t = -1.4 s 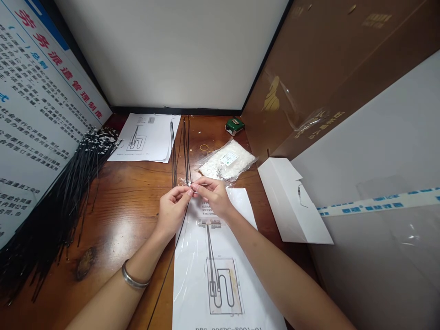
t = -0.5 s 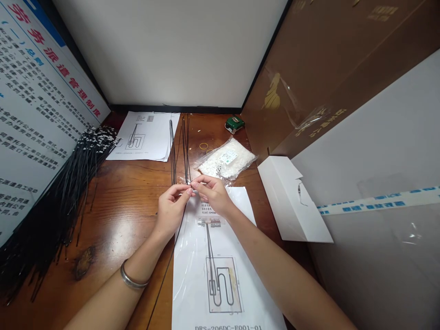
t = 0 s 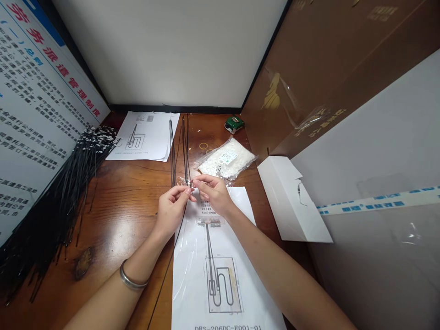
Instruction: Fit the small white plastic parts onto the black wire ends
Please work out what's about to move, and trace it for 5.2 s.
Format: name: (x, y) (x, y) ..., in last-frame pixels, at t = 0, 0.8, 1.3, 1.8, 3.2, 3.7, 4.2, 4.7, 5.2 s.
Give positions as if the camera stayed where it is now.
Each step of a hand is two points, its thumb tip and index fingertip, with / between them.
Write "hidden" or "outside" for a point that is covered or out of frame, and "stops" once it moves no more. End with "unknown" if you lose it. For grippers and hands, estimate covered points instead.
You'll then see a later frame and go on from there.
left hand: (192, 189)/(193, 192) (193, 191)/(197, 195) (194, 190)/(199, 194) (198, 195)/(198, 201) (194, 191)/(193, 195) (192, 189)/(193, 195) (192, 189)/(193, 191) stops

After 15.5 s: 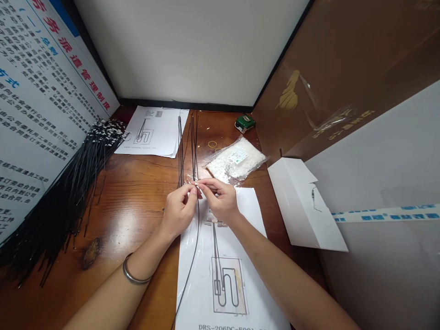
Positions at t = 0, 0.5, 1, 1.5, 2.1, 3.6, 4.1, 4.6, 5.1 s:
thin black wire: (195, 255) (189, 255) (185, 255) (184, 254) (182, 252) (181, 244) (181, 243) (180, 244) (174, 247)
left hand: (197, 189)/(201, 197) (195, 190)/(199, 197) (195, 191)/(202, 192) (195, 192)/(201, 196) (195, 189)/(199, 190) stops

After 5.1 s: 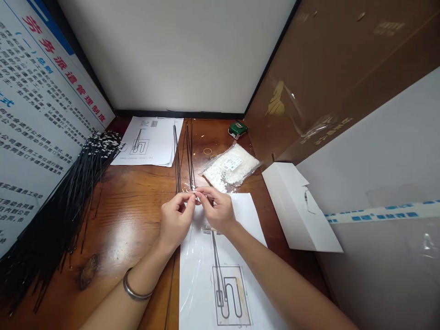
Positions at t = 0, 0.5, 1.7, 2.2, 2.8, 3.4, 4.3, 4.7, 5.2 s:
thin black wire: (175, 260) (194, 258) (176, 239) (178, 245) (181, 252) (179, 233) (76, 222) hidden hidden
small white plastic part: (196, 192) (224, 169) (184, 237) (186, 240) (188, 248) (182, 228) hidden hidden hidden
left hand: (194, 198)/(197, 200) (202, 236)/(206, 240) (179, 241)/(185, 235) (179, 249)/(188, 247) (179, 252)/(189, 250) (181, 243)/(189, 235) (92, 168)/(87, 171) (174, 203)/(168, 205) (182, 236)/(179, 250)
right hand: (198, 194)/(193, 193) (226, 168)/(224, 167) (192, 239)/(182, 239) (194, 244)/(181, 248) (198, 250)/(179, 259) (195, 226)/(184, 226) (216, 190)/(214, 186) (217, 193)/(213, 192) (192, 197)/(184, 198)

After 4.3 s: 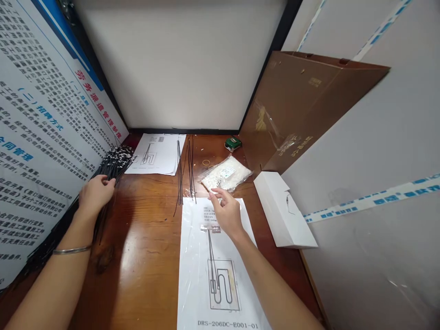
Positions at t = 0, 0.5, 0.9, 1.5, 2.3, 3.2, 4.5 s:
thin black wire: hidden hidden (185, 226) (176, 254) (165, 255) (176, 251) (176, 249)
left hand: (116, 174)/(111, 177) (177, 204)/(173, 206) (182, 226)/(180, 238) (155, 268)/(157, 258) (193, 195)/(193, 195) (204, 204)/(203, 208) (201, 207)/(200, 210)
right hand: (211, 193)/(211, 191) (213, 196)/(210, 196) (191, 197)/(185, 199) (192, 200)/(186, 210) (217, 190)/(214, 190) (221, 183)/(221, 183) (222, 183)/(221, 183)

